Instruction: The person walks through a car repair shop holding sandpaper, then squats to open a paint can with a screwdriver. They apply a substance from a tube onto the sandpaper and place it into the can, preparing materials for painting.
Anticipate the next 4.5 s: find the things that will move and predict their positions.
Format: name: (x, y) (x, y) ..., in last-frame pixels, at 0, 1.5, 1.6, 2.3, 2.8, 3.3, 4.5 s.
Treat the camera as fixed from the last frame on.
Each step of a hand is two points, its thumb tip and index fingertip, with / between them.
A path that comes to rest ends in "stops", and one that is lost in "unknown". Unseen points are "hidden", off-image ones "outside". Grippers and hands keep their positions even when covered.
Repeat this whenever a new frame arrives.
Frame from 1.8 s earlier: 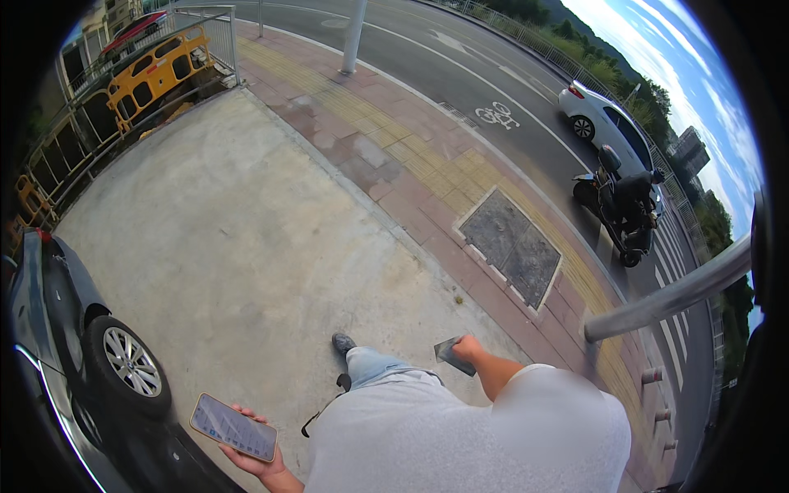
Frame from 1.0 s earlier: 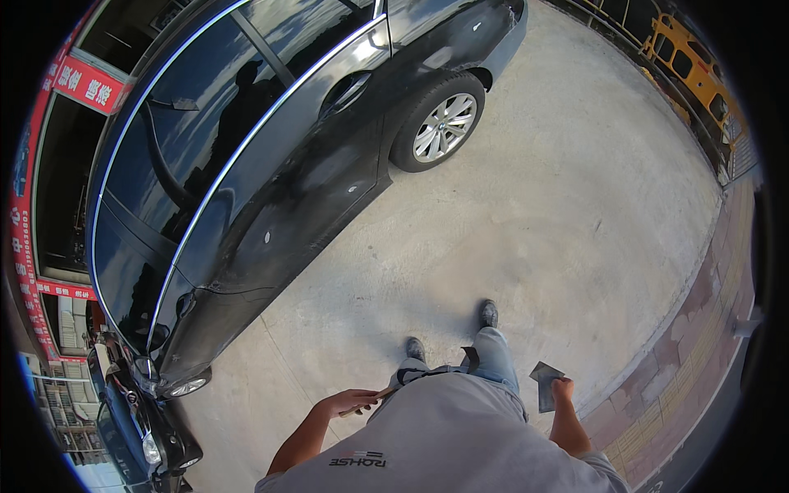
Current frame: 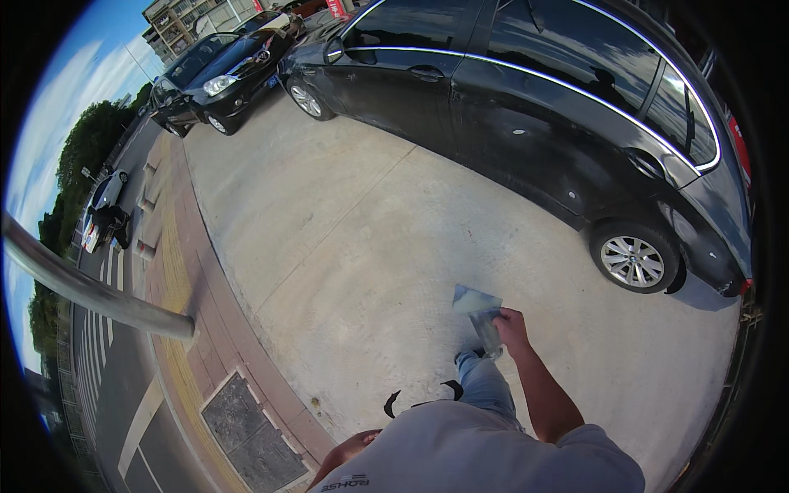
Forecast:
dark grey metal putty scraper: (486, 330) (381, 408) (381, 409) (378, 414) stops
metal scraper with yellowish putty: (475, 301) (347, 434) (347, 435) (346, 442) (340, 441) (347, 437) (339, 436)
left hand: (386, 440)/(390, 432) (333, 442)/(342, 431) (335, 443)/(343, 430) (342, 458)/(350, 433) (337, 460)/(345, 436) (343, 455)/(352, 429) (341, 458)/(337, 422)
right hand: (496, 322)/(493, 324) (380, 400)/(373, 394) (380, 401)/(373, 395) (375, 406)/(373, 400) (376, 410)/(374, 403) (378, 414)/(381, 408) (372, 411)/(376, 407)

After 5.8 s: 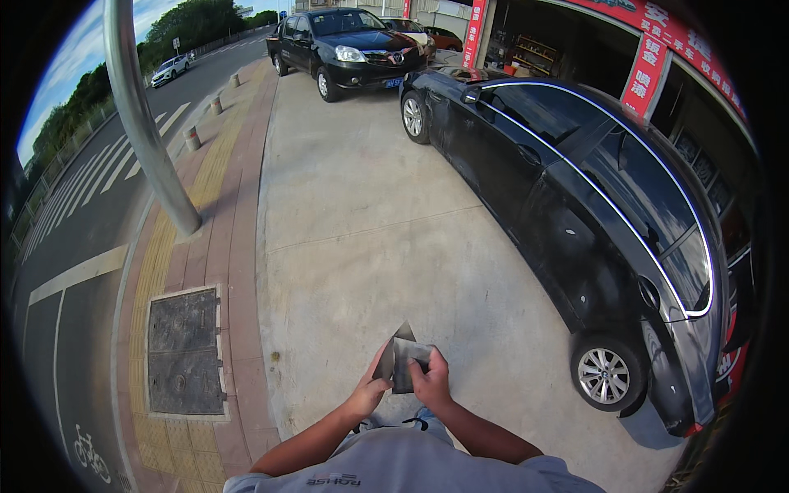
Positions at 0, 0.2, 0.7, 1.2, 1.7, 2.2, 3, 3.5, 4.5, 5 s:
dark grey metal putty scraper: (411, 366) (407, 370) (429, 345) (407, 370) (433, 353) (424, 360) (398, 372) (430, 349) (429, 342) (466, 261)
metal scraper with yellowish putty: (393, 350) (397, 345) (389, 362) (403, 346) (390, 359) (404, 378) (403, 357) (403, 373) (398, 346) (448, 244)
left hand: (388, 387)/(393, 341) (388, 381)/(395, 343) (372, 396)/(382, 365) (389, 384)/(400, 345) (377, 390)/(386, 348) (392, 406)/(404, 359) (384, 376)/(398, 355) (387, 393)/(399, 353) (397, 349)/(410, 340) (436, 259)/(451, 240)
right hand: (412, 358)/(415, 354) (408, 366)/(411, 363) (429, 337)/(430, 331) (408, 366)/(411, 359) (434, 344)/(434, 341) (426, 354)/(433, 354) (400, 368)/(405, 364) (431, 341)/(436, 342) (430, 335)/(427, 328) (469, 257)/(471, 258)

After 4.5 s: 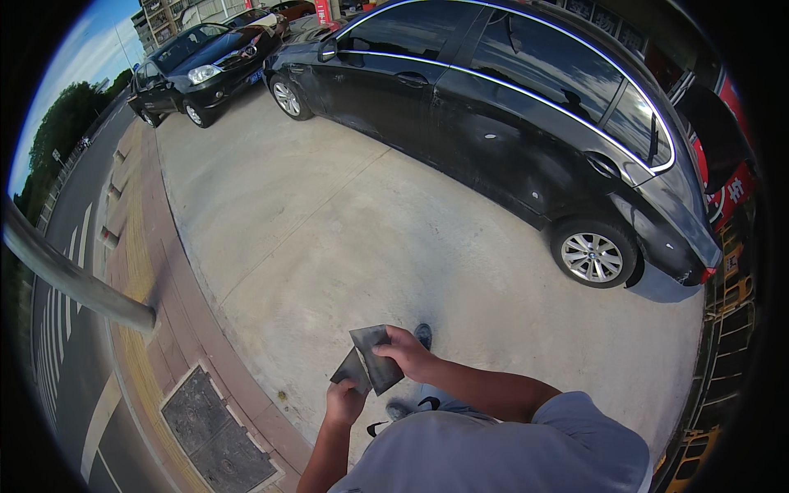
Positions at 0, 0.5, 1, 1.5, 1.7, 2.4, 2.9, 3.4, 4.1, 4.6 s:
dark grey metal putty scraper: (377, 357) (376, 249) (337, 182) (249, 175) (242, 160) (251, 133) (257, 109) (223, 128) (229, 99) (231, 71)
metal scraper with yellowish putty: (351, 372) (350, 238) (289, 192) (235, 172) (226, 163) (235, 116) (246, 109) (216, 112) (203, 116) (225, 83)
left hand: (352, 377)/(362, 358) (343, 262)/(351, 231) (282, 215)/(286, 187) (229, 188)/(235, 167) (221, 175)/(227, 157) (229, 119)/(231, 119) (239, 111)/(241, 111) (211, 116)/(213, 115) (200, 116)/(203, 117) (221, 84)/(223, 84)
right hand: (374, 351)/(368, 344) (376, 242)/(380, 240) (333, 179)/(342, 175) (255, 174)/(260, 170) (247, 159)/(253, 155) (252, 129)/(249, 132) (259, 104)/(254, 107) (225, 122)/(222, 126) (233, 95)/(233, 96) (234, 69)/(231, 70)

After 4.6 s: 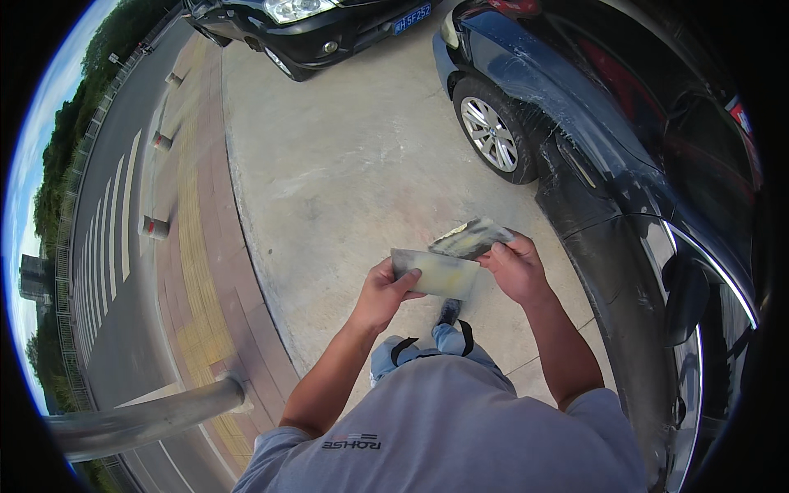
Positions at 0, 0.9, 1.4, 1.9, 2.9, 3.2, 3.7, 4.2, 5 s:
dark grey metal putty scraper: (472, 240) (344, 45) (386, 0) outside outside outside outside outside outside
metal scraper with yellowish putty: (434, 274) (349, 74) (372, 17) outside outside outside outside outside outside
left hand: (417, 272)/(423, 263) (335, 74)/(340, 73) (363, 13)/(369, 16) outside outside outside outside outside outside
right hand: (493, 246)/(474, 233) (356, 46)/(345, 46) outside/(382, 0) outside outside outside outside outside outside

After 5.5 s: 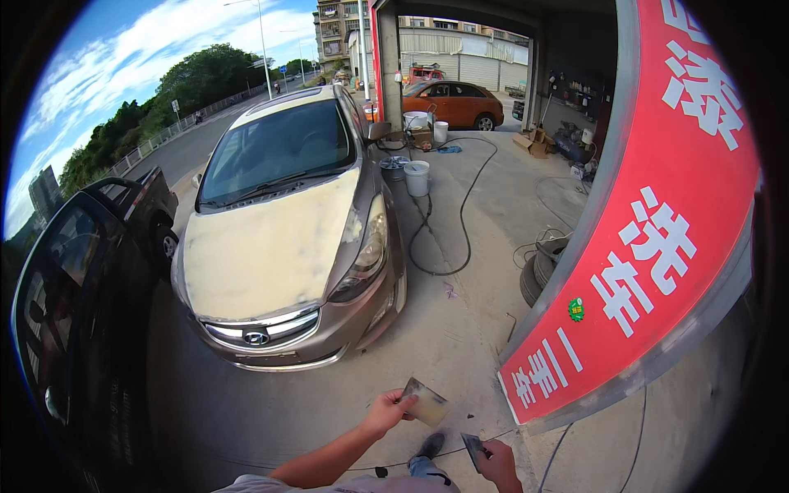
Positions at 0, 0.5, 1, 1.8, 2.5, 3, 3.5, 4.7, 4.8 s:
dark grey metal putty scraper: (476, 452) (468, 266) (491, 220) (505, 189) (499, 154) (498, 140) (497, 130) (487, 102) (484, 97)
metal scraper with yellowish putty: (423, 402) (454, 242) (444, 176) (419, 192) (432, 155) (435, 131) (450, 126) (470, 97) (472, 96)
left hand: (415, 397)/(421, 399) (451, 243)/(453, 241) (441, 177)/(442, 177) (418, 189)/(418, 192) (430, 152)/(429, 155) (434, 129)/(433, 131) (449, 124)/(448, 126) (469, 97)/(470, 97) (471, 95)/(471, 96)
right hand: (479, 450)/(479, 444) (469, 263)/(469, 260) (518, 301)/(518, 302) (506, 188)/(507, 189) (500, 154)/(499, 154) (489, 148)/(490, 149) (498, 130)/(498, 130) (488, 101)/(488, 102) (485, 97)/(485, 97)

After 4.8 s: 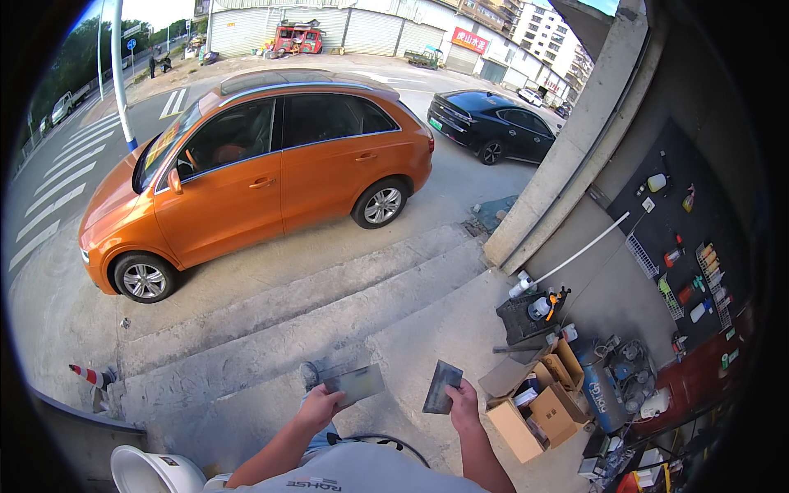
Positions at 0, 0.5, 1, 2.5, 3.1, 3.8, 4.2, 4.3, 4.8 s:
dark grey metal putty scraper: (443, 388) (407, 279) (399, 247) (538, 463) outside outside hidden hidden hidden
metal scraper with yellowish putty: (355, 386) (369, 272) (367, 252) (526, 438) outside outside hidden hidden hidden
left hand: (343, 392)/(347, 383) (357, 280)/(366, 274) (354, 258)/(373, 252) (510, 437)/(530, 438) outside outside unknown
right hand: (446, 389)/(445, 382) (410, 279)/(413, 271) (399, 248)/(404, 243) (536, 465)/(547, 463) outside unknown

